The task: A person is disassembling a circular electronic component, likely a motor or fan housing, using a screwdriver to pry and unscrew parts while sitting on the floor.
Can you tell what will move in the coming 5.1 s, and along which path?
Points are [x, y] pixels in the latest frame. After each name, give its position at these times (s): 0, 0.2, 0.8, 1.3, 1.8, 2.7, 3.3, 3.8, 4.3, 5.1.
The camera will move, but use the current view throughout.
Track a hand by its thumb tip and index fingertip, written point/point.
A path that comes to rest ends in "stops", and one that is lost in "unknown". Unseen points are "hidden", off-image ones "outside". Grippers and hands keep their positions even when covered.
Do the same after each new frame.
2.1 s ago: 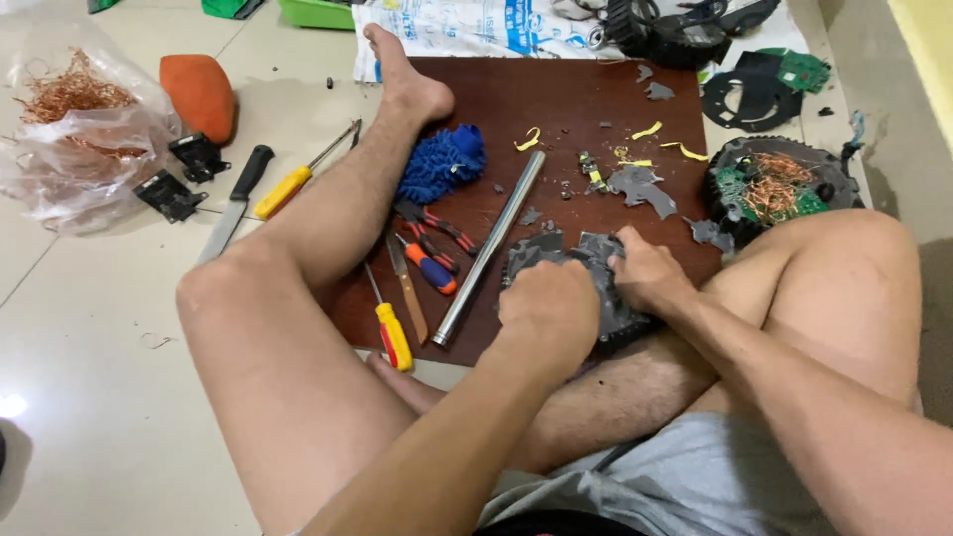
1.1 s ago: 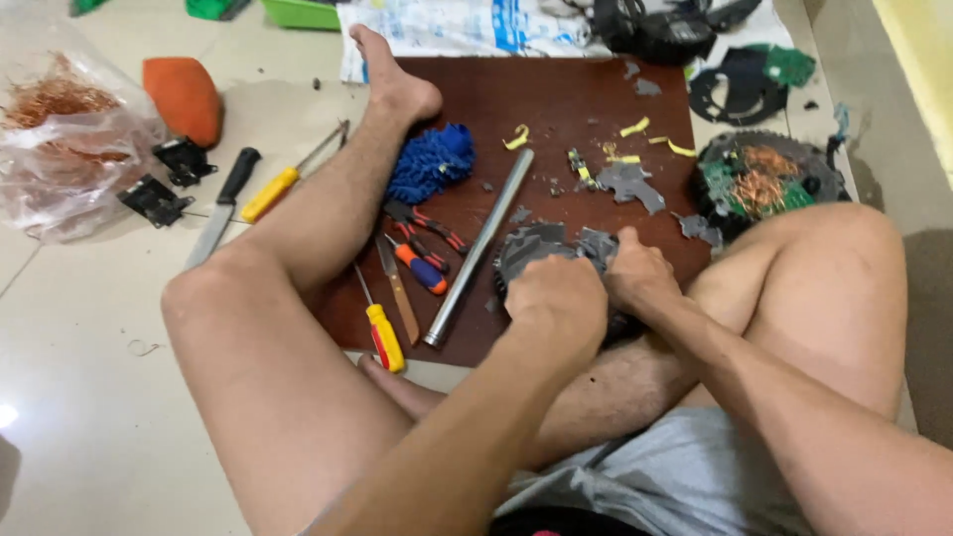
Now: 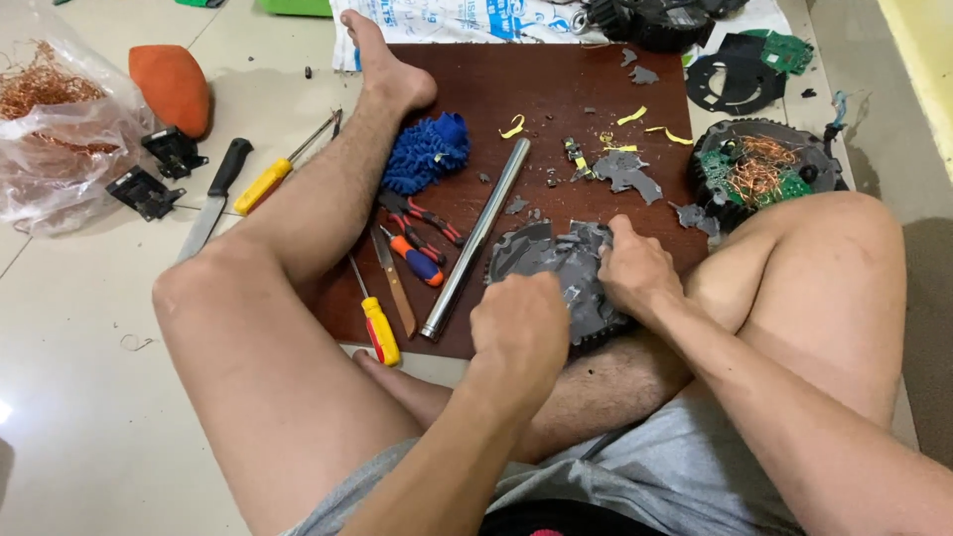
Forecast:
round finned black and gray housing: [563, 274] [559, 280] [557, 281] [551, 279] [547, 274] [562, 274] [553, 258] [568, 232] [577, 234] [583, 240]
left hand: [542, 307]/[544, 309] [539, 297]/[540, 293] [533, 300]/[537, 295] [527, 321]/[527, 322] [527, 332]/[533, 322] [549, 313]/[551, 322] [571, 328]/[572, 332] [566, 299]/[559, 307] [570, 293]/[563, 301] [585, 321]/[592, 324]
right hand: [605, 253]/[609, 242] [608, 251]/[611, 238] [596, 257]/[604, 230] [574, 256]/[578, 247] [611, 212]/[631, 211] [603, 224]/[607, 233] [610, 218]/[613, 230] [645, 198]/[655, 216] [650, 193]/[664, 228] [652, 191]/[669, 228]

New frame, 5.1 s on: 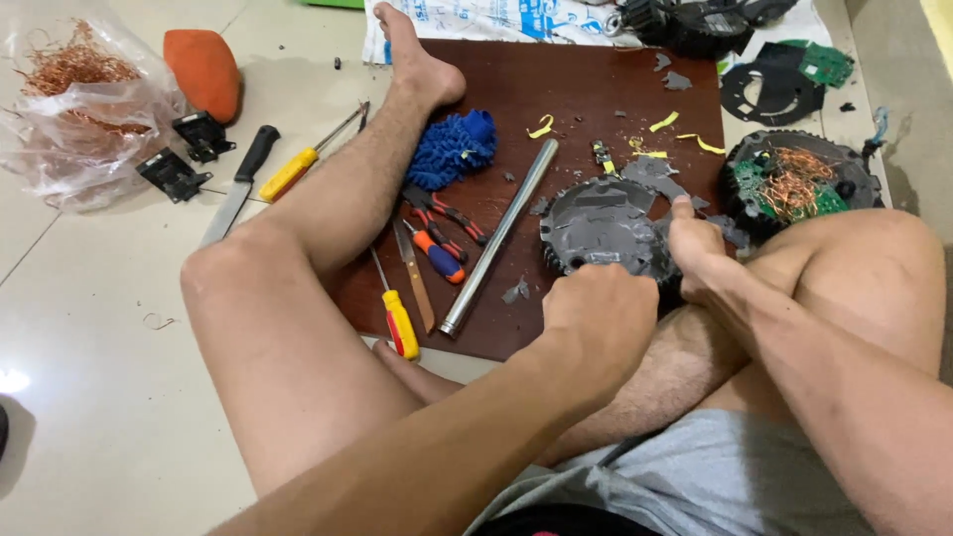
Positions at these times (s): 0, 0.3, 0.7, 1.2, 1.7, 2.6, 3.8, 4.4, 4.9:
round finned black and gray housing: [608, 238] [610, 236] [602, 235] [597, 249] [603, 249] [561, 243] [622, 215] [629, 209] [634, 210]
thin metal-shaft screwdriver: hidden hidden hidden [588, 298] [580, 317] [570, 302] hidden [645, 296] [643, 278]
left hand: [610, 320]/[615, 324] [610, 293]/[614, 304] [604, 278]/[597, 284] [558, 335]/[567, 324] [561, 347]/[570, 332] [555, 321]/[563, 315] [597, 290]/[587, 289] [644, 337]/[644, 337] [660, 316]/[651, 294]
right hand: [679, 191]/[693, 230] [682, 197]/[696, 236] [679, 205]/[687, 236] [616, 278]/[642, 248] [642, 270]/[648, 252] [606, 171]/[630, 208] [671, 192]/[683, 200] [691, 193]/[688, 200] [679, 223]/[687, 245]

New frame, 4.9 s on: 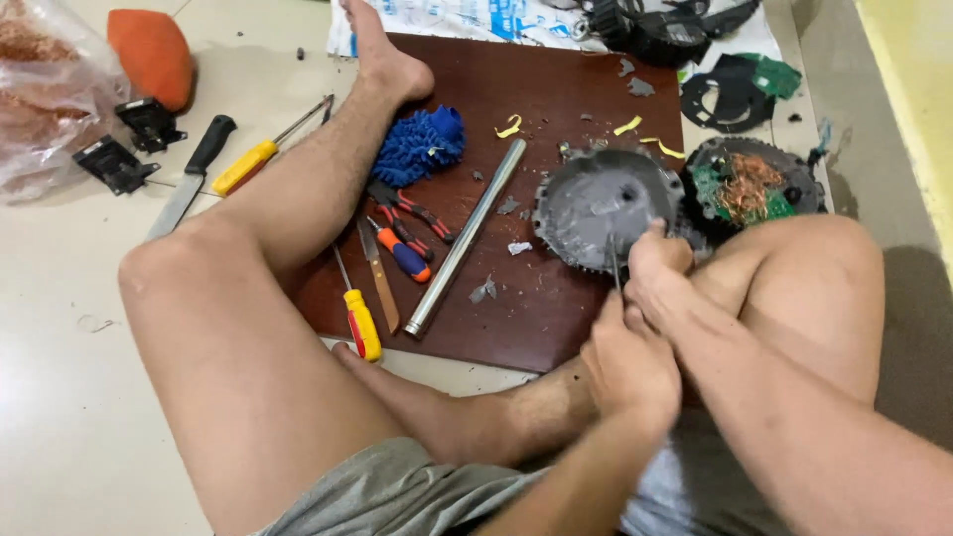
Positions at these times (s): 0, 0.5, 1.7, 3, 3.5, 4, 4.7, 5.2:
round finned black and gray housing: [608, 208] [583, 195] [608, 202] [545, 229] [539, 236] [538, 238] [555, 230] [602, 208]
thin metal-shaft screwdriver: [616, 274] [561, 275] hidden [456, 264] [455, 286] [456, 286] [468, 283] [492, 279]
left hand: [632, 312]/[624, 290] [542, 295]/[553, 297] [537, 306]/[537, 303] [439, 296]/[444, 284] [451, 319]/[451, 302] [449, 320]/[451, 302] [458, 316]/[460, 299] [473, 320]/[475, 302]
right hand: [650, 223]/[657, 244] [629, 181]/[654, 171] [664, 172]/[681, 182] [627, 221]/[622, 197] [596, 232]/[617, 227] [593, 227]/[616, 227] [622, 188]/[617, 208] [669, 143]/[659, 168]

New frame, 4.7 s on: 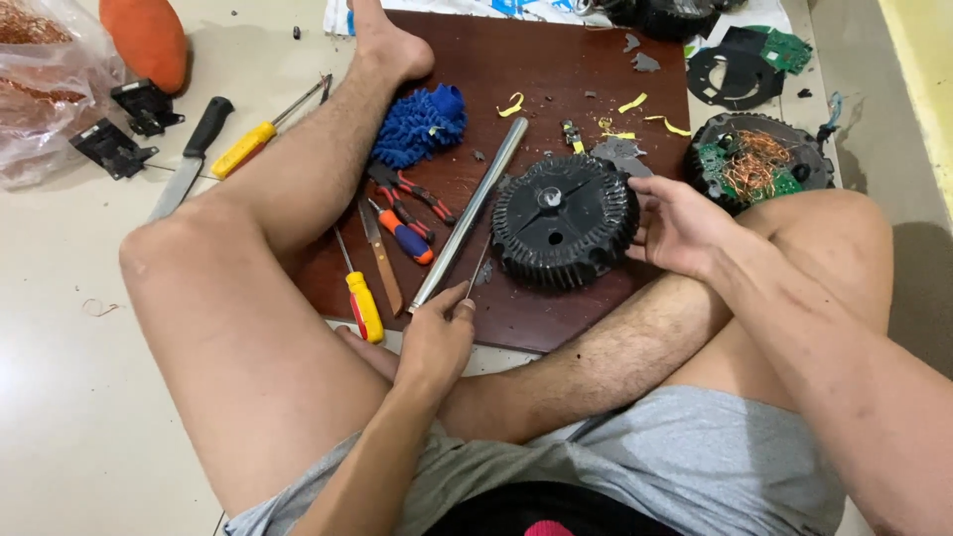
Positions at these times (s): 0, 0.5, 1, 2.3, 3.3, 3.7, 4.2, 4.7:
round finned black and gray housing: [564, 219] [614, 196] [612, 199] [628, 169] [624, 167] [592, 172] [591, 203] [590, 205]
thin metal-shaft screwdriver: [476, 272] [501, 269] [500, 268] [488, 253] [595, 164] [547, 206] [517, 273] [516, 282]
left hand: [466, 305]/[468, 288] [482, 309]/[484, 292] [483, 308]/[483, 290] [479, 297]/[477, 275] [571, 242]/[566, 204] [534, 263]/[531, 240] [503, 318]/[498, 294] [500, 317]/[501, 299]
right hand: [633, 176]/[628, 197] [682, 129]/[670, 156] [667, 151]/[666, 159] [669, 129]/[663, 147] [650, 121]/[648, 154] [589, 201]/[606, 218] [590, 258]/[597, 237] [593, 256]/[593, 242]

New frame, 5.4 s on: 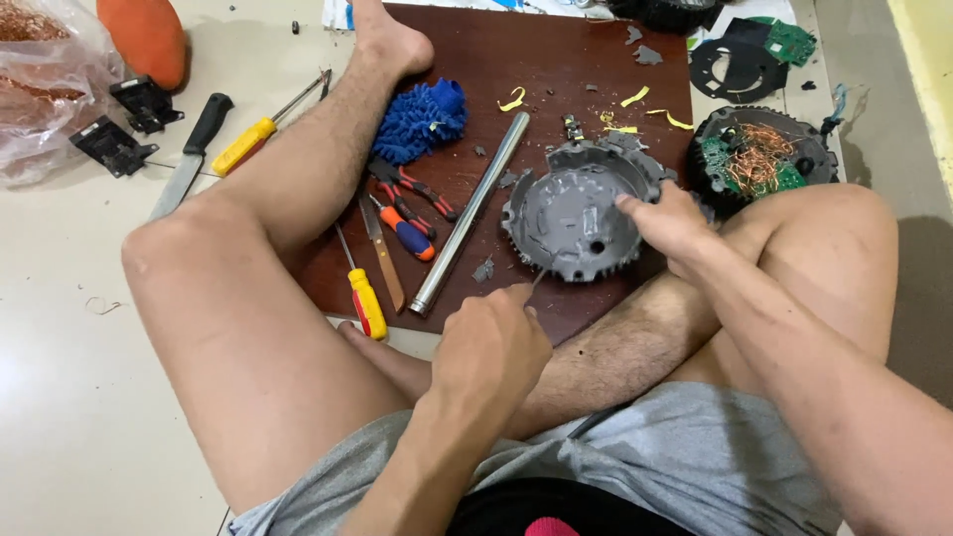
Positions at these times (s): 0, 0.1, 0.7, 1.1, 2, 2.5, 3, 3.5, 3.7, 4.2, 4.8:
round finned black and gray housing: [581, 211] [577, 212] [579, 219] [569, 224] [586, 248] [577, 247] [576, 246] [581, 241] [575, 239] [625, 215] [630, 221]
thin metal-shaft screwdriver: [536, 280] [534, 279] [529, 278] hidden hidden [503, 263] [499, 260] [495, 257] [498, 256] [535, 268] [547, 265]
left hand: [526, 317]/[527, 298] [521, 314]/[523, 298] [512, 325]/[515, 293] [499, 290]/[505, 290] [493, 247]/[497, 256] [485, 282]/[496, 284] [489, 276]/[494, 278] [472, 280]/[480, 280] [475, 282]/[484, 282] [512, 298]/[519, 295] [564, 309]/[568, 312]
right hand: [610, 201]/[655, 191] [618, 204]/[653, 189] [620, 202]/[668, 201] [611, 161]/[635, 172] [624, 191]/[640, 198] [627, 190]/[645, 194] [630, 193]/[651, 198] [646, 161]/[666, 189] [597, 236]/[650, 231] [666, 170]/[651, 144] [659, 176]/[645, 152]

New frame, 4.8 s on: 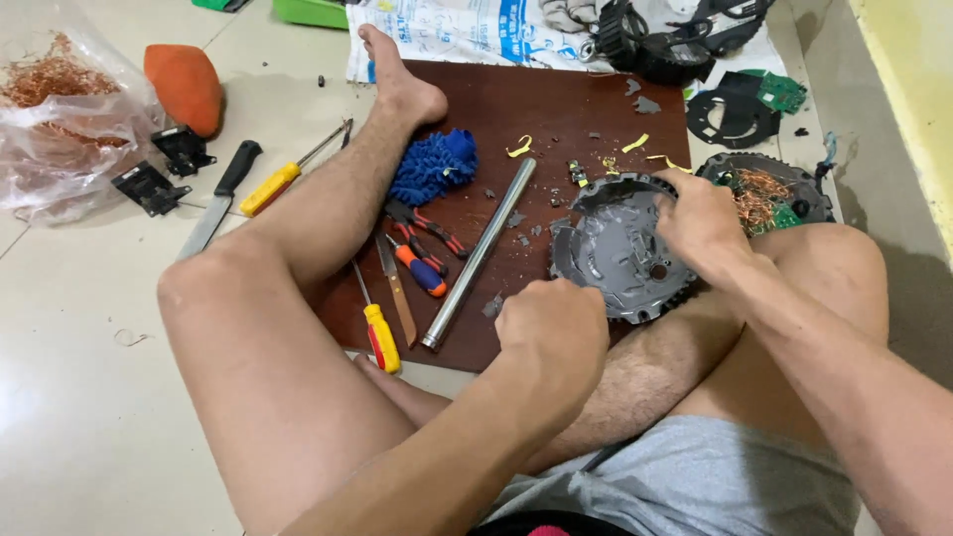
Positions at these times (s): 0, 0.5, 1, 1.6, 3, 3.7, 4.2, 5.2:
thin metal-shaft screwdriver: [548, 289] [557, 286] [546, 297] [533, 309] [519, 267] [503, 290] stops
flat gray sealant fragment: hidden hidden hidden hidden [545, 291] [533, 323] [535, 323] [520, 317]
left hand: [564, 333]/[568, 336] [543, 311]/[550, 302] [525, 295]/[532, 297] [503, 341]/[512, 331] [543, 302]/[533, 295] [524, 331]/[524, 330] [527, 326]/[531, 328] [513, 315]/[516, 326]
right hand: [656, 203]/[642, 180] [679, 192]/[673, 175] [670, 213]/[673, 195] [640, 202]/[666, 163] [559, 293]/[557, 288] [546, 314]/[537, 319] [550, 312]/[541, 323] [570, 294]/[556, 287]

